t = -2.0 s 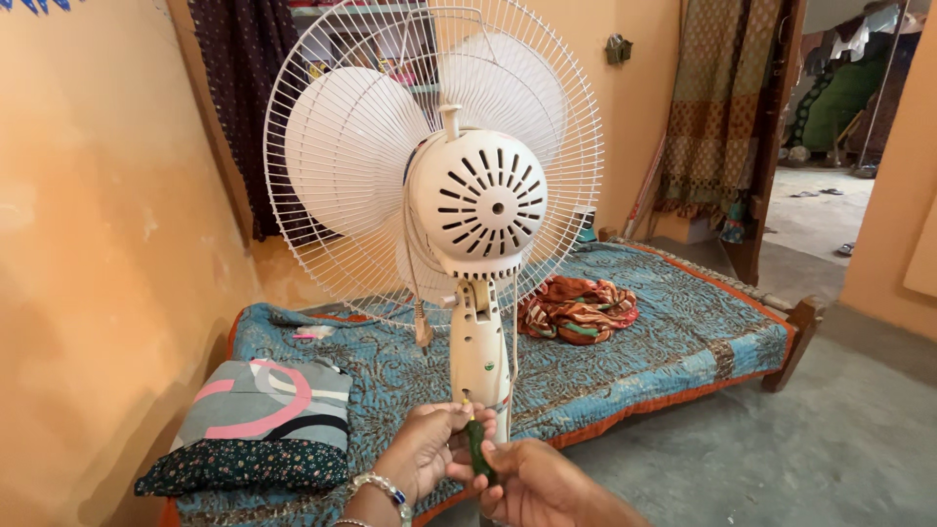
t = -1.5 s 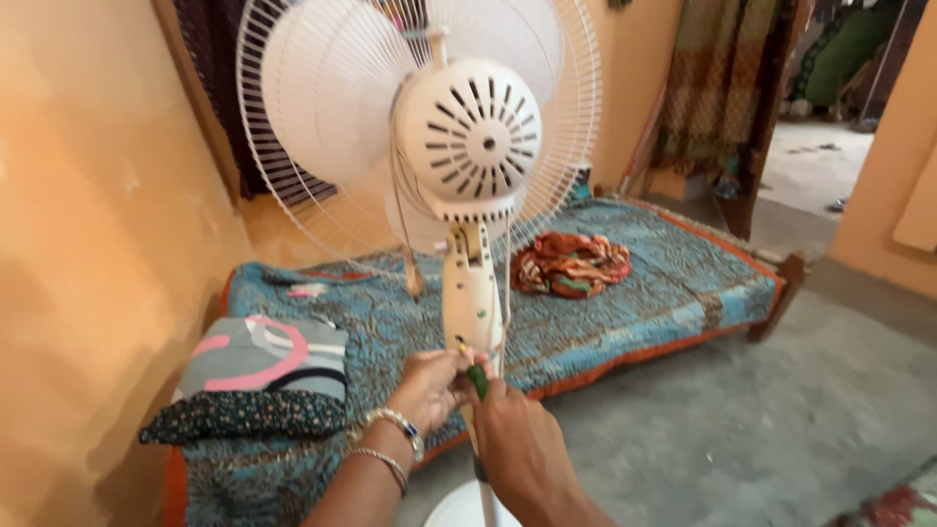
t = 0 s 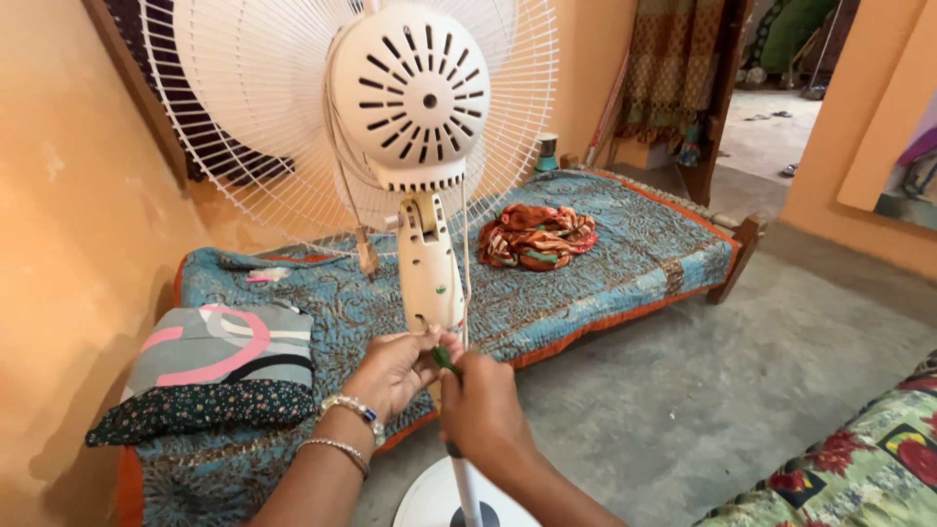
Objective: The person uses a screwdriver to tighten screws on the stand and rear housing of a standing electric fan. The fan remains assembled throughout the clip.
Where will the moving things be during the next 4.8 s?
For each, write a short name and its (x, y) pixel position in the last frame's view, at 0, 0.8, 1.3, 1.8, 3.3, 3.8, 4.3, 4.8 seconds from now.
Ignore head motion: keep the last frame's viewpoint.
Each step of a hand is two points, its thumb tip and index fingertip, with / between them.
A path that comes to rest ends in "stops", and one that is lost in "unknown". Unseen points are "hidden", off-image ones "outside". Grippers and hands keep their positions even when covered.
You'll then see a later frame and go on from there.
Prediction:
green-handled screwdriver: (442, 357) (441, 346) (443, 347) (445, 350) (497, 367) stops
left hand: (437, 328)/(444, 334) (434, 317)/(444, 324) (436, 319)/(443, 324) (428, 315)/(440, 325) (491, 322)/(493, 323) (494, 315)/(497, 317) stops
right hand: (450, 380)/(455, 392) (446, 356)/(438, 374) (446, 366)/(462, 360) (450, 353)/(441, 368) (788, 364)/(771, 341) (830, 495)/(828, 468) (778, 506)/(775, 472) (785, 515)/(781, 471)

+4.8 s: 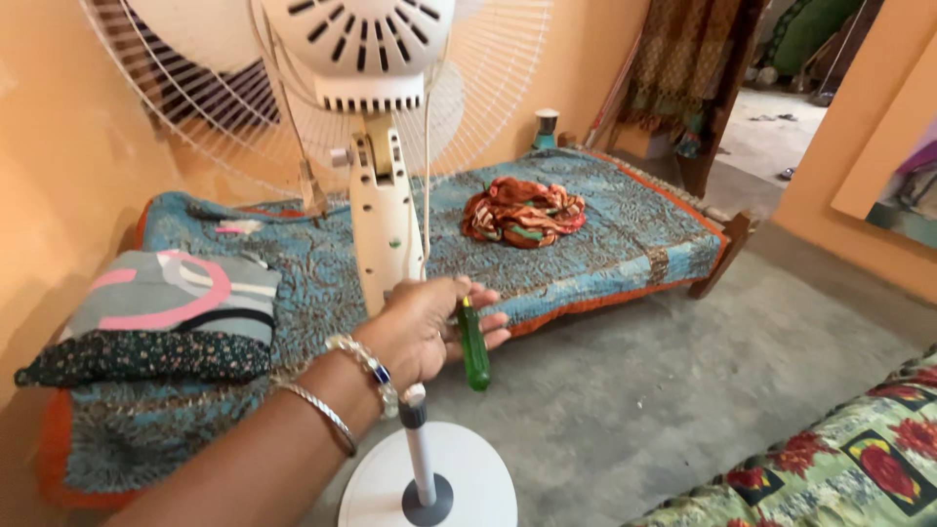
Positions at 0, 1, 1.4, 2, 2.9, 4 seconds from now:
green-handled screwdriver: (471, 340) (484, 313) (476, 301) (486, 304) (478, 297) (470, 295)
right hand: (760, 520)/(759, 473) (507, 371)/(523, 324) (477, 325)/(489, 339) (499, 328)/(507, 343) (493, 315)/(500, 305) (485, 302)/(489, 317)

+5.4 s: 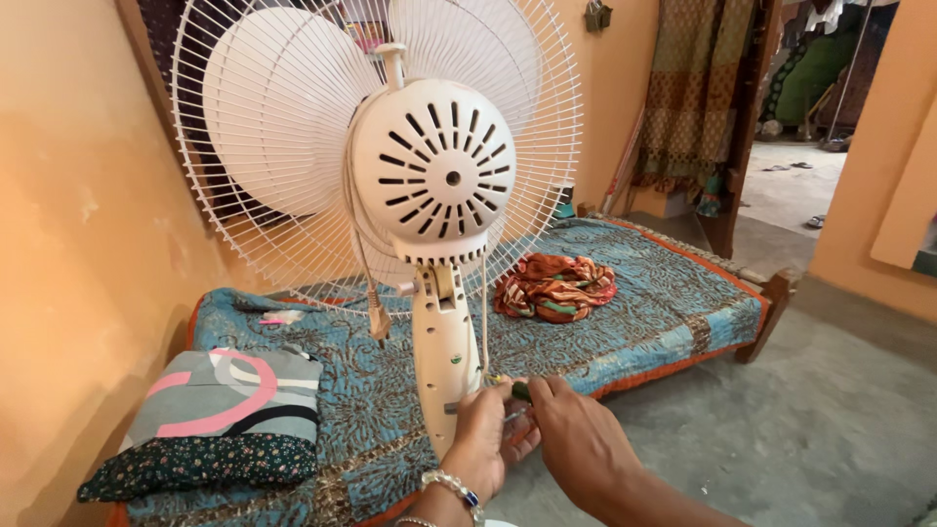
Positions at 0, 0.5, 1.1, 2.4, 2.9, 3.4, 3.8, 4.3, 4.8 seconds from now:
green-handled screwdriver: (520, 391) (515, 392) (522, 392) (518, 459) (524, 462) (523, 470) (522, 467) (523, 465) outside
left hand: (505, 380)/(524, 385) (493, 374)/(519, 383) (444, 404)/(468, 402) (511, 448)/(519, 452) (511, 444)/(520, 450) (506, 445)/(509, 441) (506, 436)/(506, 439) (507, 439)/(508, 442) (501, 493)/(504, 488)
right hand: (545, 423)/(541, 403) (530, 398)/(533, 409) (527, 404)/(543, 405) (529, 450)/(533, 476) (539, 478)/(541, 465) (522, 482)/(544, 456) (536, 459)/(531, 477) (537, 479)/(536, 495) outside

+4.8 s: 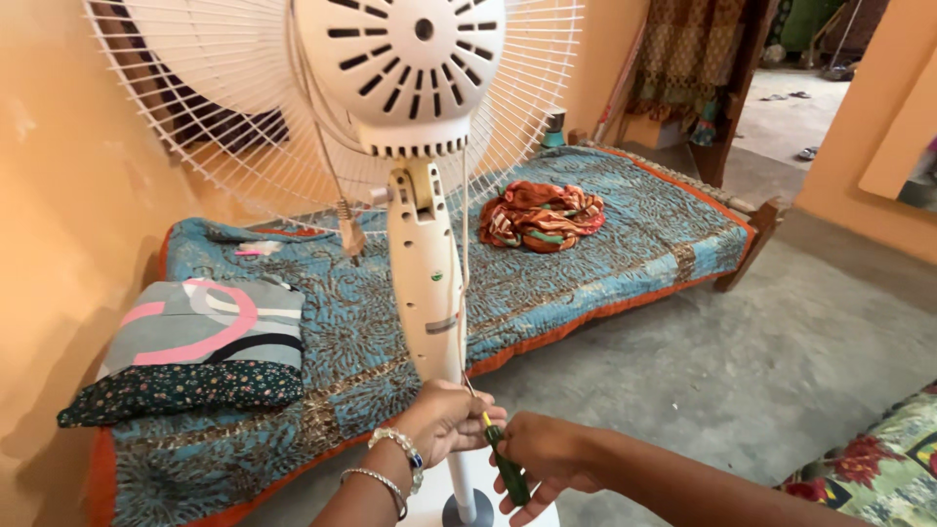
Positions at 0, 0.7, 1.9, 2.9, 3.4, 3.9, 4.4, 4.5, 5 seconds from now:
green-handled screwdriver: (501, 451) (450, 433) (443, 401) (452, 408) (437, 408) (432, 403) (443, 412) (440, 402) (441, 388)
left hand: (485, 403)/(488, 399) (440, 387)/(446, 388) (437, 376)/(444, 375) (436, 381)/(441, 380) (430, 376)/(438, 376) (426, 369)/(433, 368) stops
right hand: (499, 445)/(499, 464) (451, 422)/(444, 445) (427, 415)/(427, 424) (450, 427)/(459, 427) (439, 448)/(453, 424) (429, 430)/(427, 446) (447, 411)/(441, 440) (445, 413)/(445, 451) (448, 401)/(452, 421)

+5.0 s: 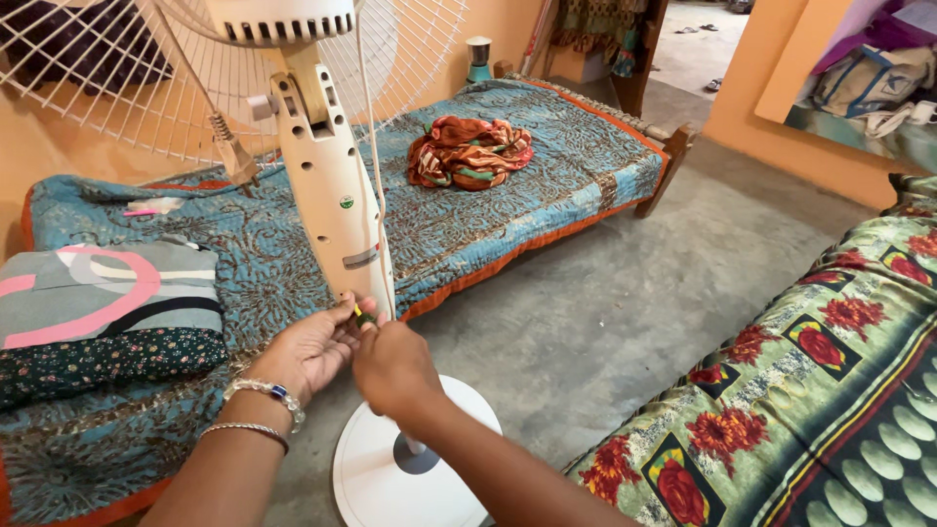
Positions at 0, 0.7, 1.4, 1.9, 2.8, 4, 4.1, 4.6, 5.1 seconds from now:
green-handled screwdriver: (363, 321) (361, 324) (368, 320) (373, 321) (409, 386) (387, 386) (391, 392) (398, 380) (393, 378)
left hand: (348, 301)/(356, 300) (347, 298)/(354, 297) (351, 298)/(358, 297) (356, 296)/(363, 297) (393, 364)/(397, 361) (381, 357)/(393, 362) (384, 356)/(395, 359) stops
right hand: (367, 328)/(375, 348) (364, 336)/(376, 350) (367, 337)/(381, 348) (374, 342)/(393, 337) (427, 389)/(415, 418) (395, 396)/(383, 397) (399, 391)/(388, 407) (404, 387)/(397, 400) (397, 394)/(405, 400)

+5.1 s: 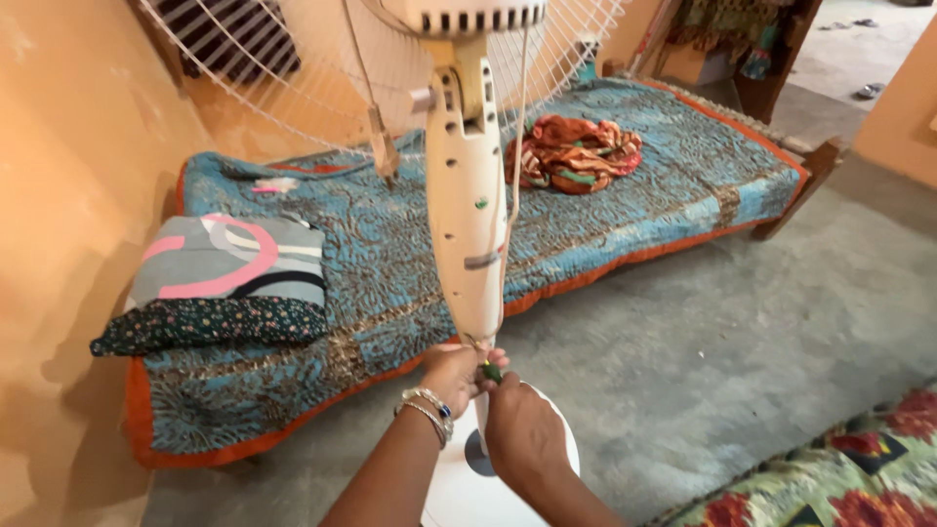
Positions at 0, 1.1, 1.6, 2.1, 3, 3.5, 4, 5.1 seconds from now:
green-handled screwdriver: (492, 373) (494, 366) (493, 362) (495, 364) (499, 364) (513, 391) (539, 365) (538, 360)
left hand: (485, 344)/(492, 347) (482, 335)/(487, 338) (481, 335)/(487, 336) (484, 335)/(488, 338) (484, 335)/(486, 338) (503, 361)/(505, 362) (528, 345)/(530, 342) (531, 336)/(533, 338)
right hand: (497, 391)/(504, 399) (506, 372)/(497, 392) (507, 372)/(502, 394) (500, 375)/(508, 388) (507, 379)/(514, 398) (523, 396)/(512, 425) (546, 369)/(539, 395) (552, 350)/(543, 371)

